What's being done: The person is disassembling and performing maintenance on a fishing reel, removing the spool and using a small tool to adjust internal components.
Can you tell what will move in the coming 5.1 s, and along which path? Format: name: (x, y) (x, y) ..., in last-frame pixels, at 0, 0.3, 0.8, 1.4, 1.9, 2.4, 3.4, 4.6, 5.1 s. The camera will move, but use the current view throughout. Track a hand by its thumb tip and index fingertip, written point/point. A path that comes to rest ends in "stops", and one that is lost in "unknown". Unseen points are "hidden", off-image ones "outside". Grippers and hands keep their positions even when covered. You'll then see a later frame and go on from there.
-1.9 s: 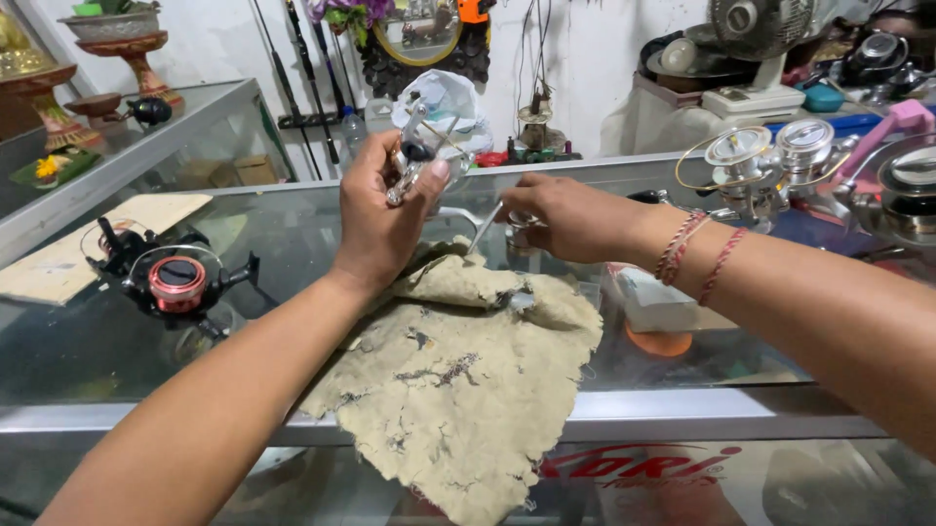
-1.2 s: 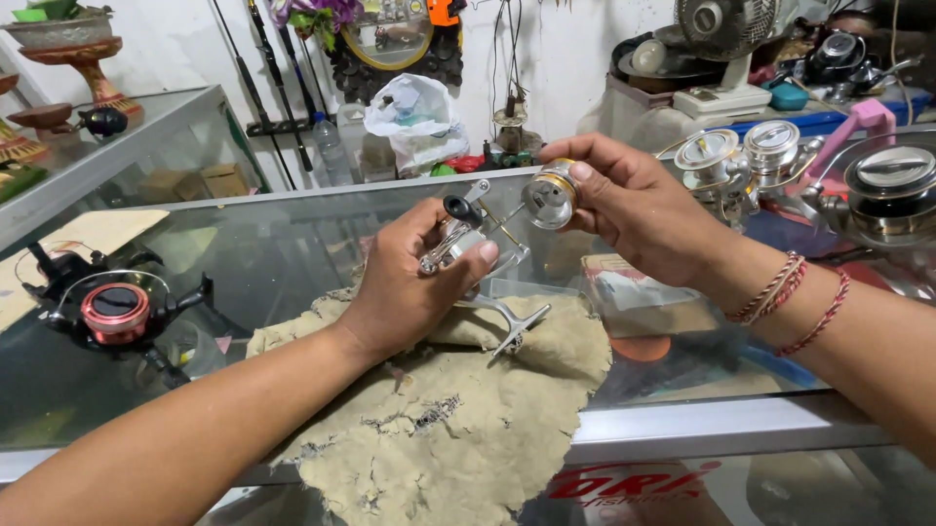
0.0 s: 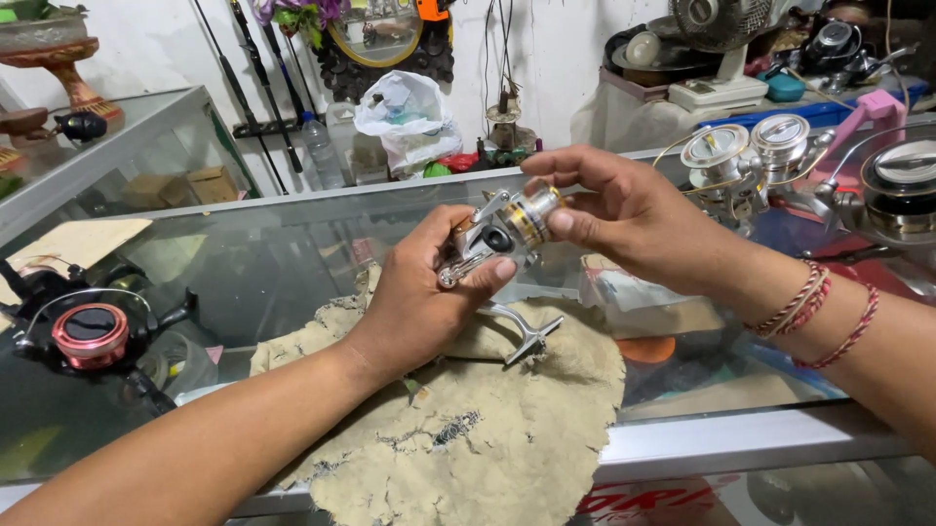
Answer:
silver spinning reel body: (483, 251) (485, 255) (488, 258) (486, 264) (458, 275) (413, 269) (412, 249) (466, 271) (470, 281)
silver and gold spool: (532, 215) (537, 230) (538, 233) (529, 243) (506, 270) (458, 266) (449, 244) (512, 259) (519, 275)
small round drag knob: hidden hidden hidden hidden hidden (481, 218) hidden (601, 246) (602, 238)
left hand: (507, 266)/(491, 228) (513, 278)/(503, 222) (512, 274)/(511, 223) (513, 281)/(512, 218) (475, 298)/(496, 243) (430, 302)/(454, 245) (434, 272)/(437, 222) (486, 264)/(498, 239) (501, 321)/(506, 257)
right hand: (550, 216)/(521, 166) (560, 257)/(527, 189) (586, 232)/(550, 162) (599, 199)/(561, 241) (570, 254)/(542, 228) (511, 237)/(465, 200) (472, 247)/(460, 240) (549, 275)/(526, 224) (543, 325)/(527, 238)

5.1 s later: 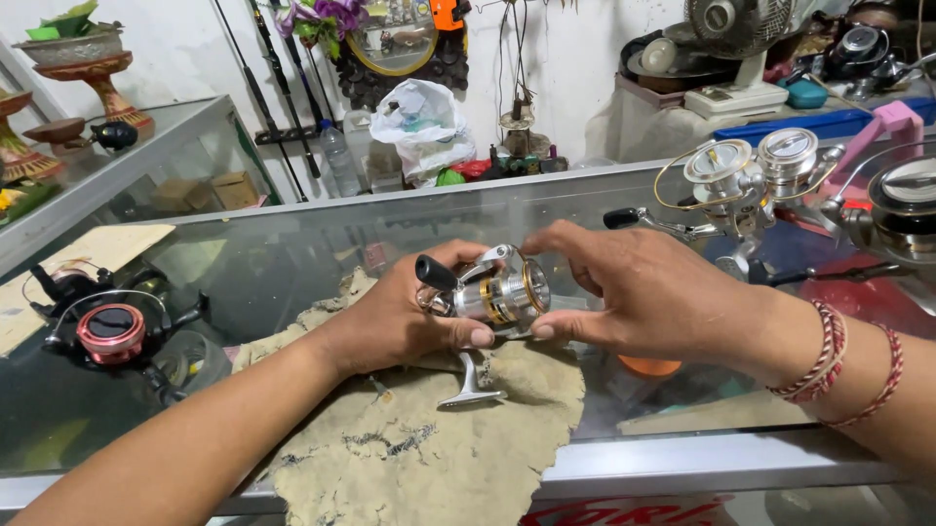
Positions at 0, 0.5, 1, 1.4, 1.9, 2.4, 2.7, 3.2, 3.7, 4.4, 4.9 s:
silver and gold spool: (516, 292) (519, 297) (518, 294) (513, 283) (514, 284) (511, 290) (516, 289) (518, 274) (523, 278) (524, 272) (524, 280)
small round drag knob: (599, 257) (600, 250) (554, 265) (542, 267) (543, 273) (544, 282) (548, 283) (551, 264) (549, 274) (551, 261) (557, 274)
left hand: (496, 338)/(506, 273) (495, 334)/(507, 281) (497, 328)/(505, 281) (495, 314)/(494, 264) (498, 314)/(497, 264) (494, 318)/(502, 275) (494, 319)/(503, 281) (498, 314)/(499, 245) (495, 311)/(496, 253) (503, 314)/(501, 240) (505, 318)/(503, 243)
right hand: (540, 341)/(527, 254) (624, 270)/(588, 258) (548, 263)/(543, 272) (546, 283)/(526, 262) (559, 284)/(537, 264) (564, 297)/(553, 275) (566, 289)/(555, 275) (559, 272)/(564, 273) (551, 275)/(565, 281) (570, 255)/(567, 265) (581, 279)/(565, 265)

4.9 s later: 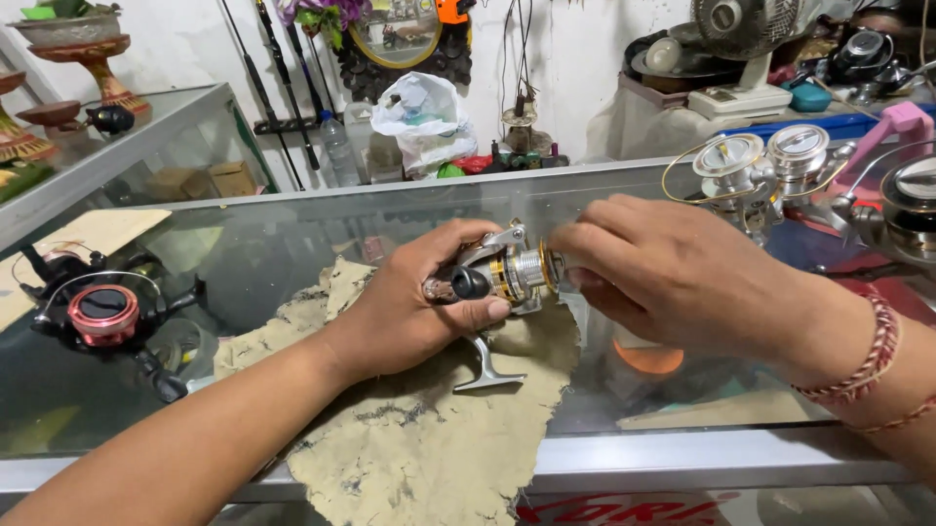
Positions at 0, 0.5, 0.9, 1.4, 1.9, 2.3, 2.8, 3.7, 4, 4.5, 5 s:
small round drag knob: (559, 266) (548, 263) (553, 264) (554, 268) (554, 267) (556, 270) (558, 273) (553, 267) (559, 270) (559, 261) (553, 245)
left hand: (505, 308)/(504, 234) (503, 307)/(506, 238) (506, 316)/(507, 239) (506, 314)/(510, 240) (504, 314)/(510, 246) (509, 315)/(513, 247) (507, 316)/(515, 250) (506, 313)/(508, 245) (510, 315)/(509, 241) (510, 312)/(506, 233) (503, 296)/(499, 230)
right hand: (583, 271)/(566, 257) (552, 262)/(576, 304) (546, 276)/(561, 285) (586, 265)/(567, 241) (556, 247)/(577, 312) (562, 273)/(575, 266) (572, 268)/(569, 259) (552, 260)/(547, 259) (549, 312)/(527, 247) (558, 253)/(561, 264) (565, 254)/(550, 234)

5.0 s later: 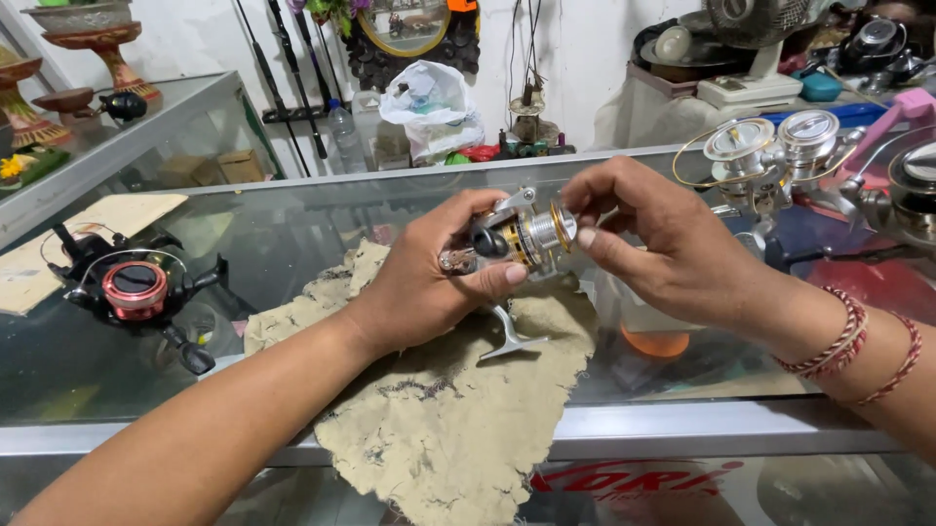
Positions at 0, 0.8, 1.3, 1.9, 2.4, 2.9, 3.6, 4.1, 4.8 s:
small round drag knob: (569, 224) (560, 224) (573, 236) (576, 237) (571, 235) (557, 222) (560, 206) (576, 224) (583, 236)
left hand: (521, 270)/(517, 207) (516, 272)/(507, 201) (523, 283)/(516, 211) (516, 270)/(521, 214) (501, 248)/(517, 210) (509, 247)/(507, 208) (500, 243)/(503, 195) (515, 259)/(515, 204) (522, 259)/(529, 214)
right hand: (580, 232)/(566, 213) (567, 259)/(564, 214) (571, 279)/(551, 211) (562, 287)/(544, 202) (592, 218)/(539, 190) (566, 251)/(545, 227) (574, 211)/(559, 203) (587, 223)/(584, 221) (593, 230)/(575, 240)

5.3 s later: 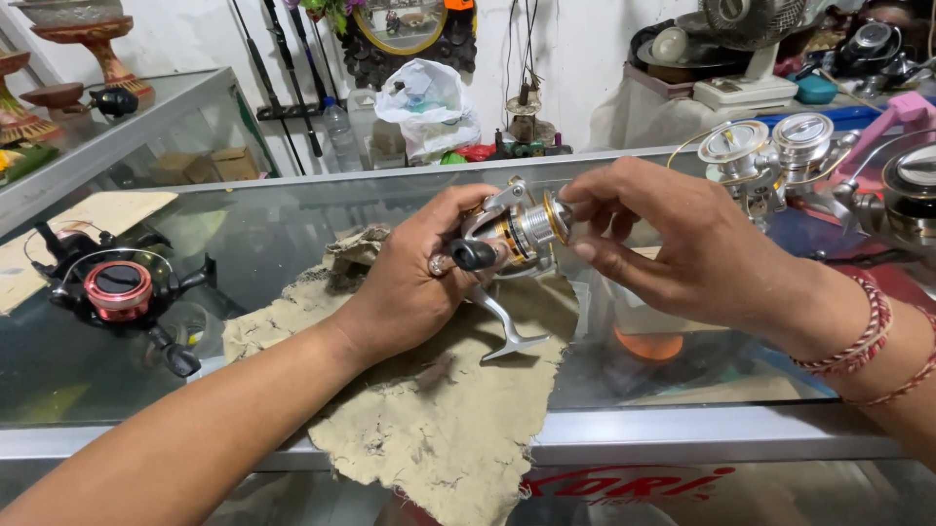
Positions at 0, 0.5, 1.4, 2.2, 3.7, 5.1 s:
silver spinning reel body: (493, 241) (489, 245) (492, 257) (492, 257) (490, 186) (503, 177)
silver and gold spool: (537, 225) (538, 229) (541, 247) (541, 247) (518, 134) (497, 163)
small round drag knob: (563, 215) (565, 220) (568, 241) (566, 242) (531, 106) (485, 163)
left hand: (501, 246)/(509, 202) (505, 257)/(508, 202) (506, 258)/(512, 220) (503, 255)/(512, 217) (492, 233)/(446, 150) (569, 217)/(487, 84)
right hand: (579, 247)/(567, 206) (590, 212)/(589, 242) (576, 239)/(581, 246) (565, 273)/(541, 222) (558, 255)/(541, 268) (551, 260)/(551, 250)

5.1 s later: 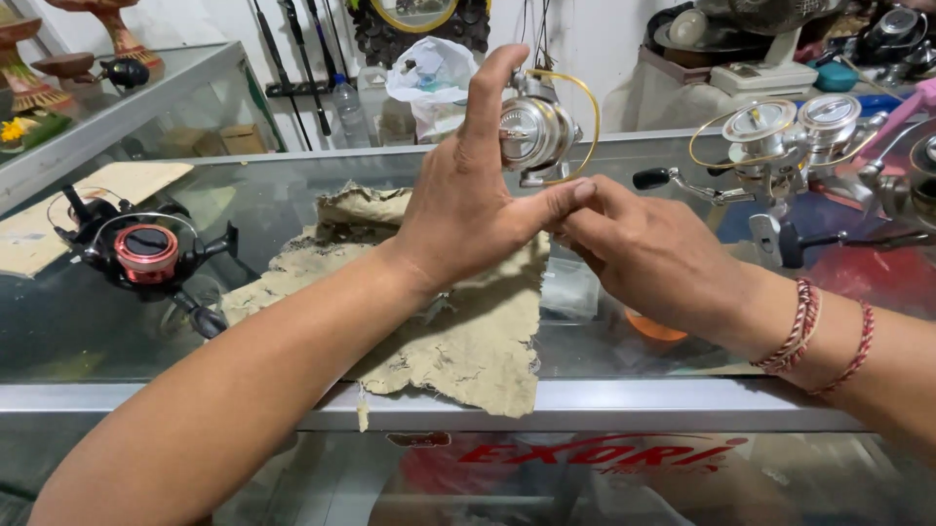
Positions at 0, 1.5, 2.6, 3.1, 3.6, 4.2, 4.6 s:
silver spinning reel body: (529, 149) (502, 203) (470, 133) (489, 161) (500, 189) (487, 177) (511, 185)
silver and gold spool: (526, 133) (490, 170) (419, 88) (448, 116) (472, 142) (462, 127) (479, 138)
small round drag knob: (515, 133) (483, 158) (393, 79) (428, 105) (459, 128) (447, 115) (465, 127)
worn beige cloth: (424, 319) (534, 269) (567, 310) (576, 309) (570, 326) (557, 333) (566, 341)
left hand: (596, 189)/(520, 52) (528, 208)/(519, 131) (464, 98)/(431, 55) (493, 134)/(471, 83) (517, 161)/(498, 120) (511, 146)/(491, 107) (533, 162)/(505, 106)
right hand: (572, 236)/(572, 225) (591, 240)/(558, 190) (512, 299)/(520, 292) (539, 225)/(538, 163) (542, 202)/(522, 150) (557, 177)/(529, 157) (542, 204)/(541, 178)

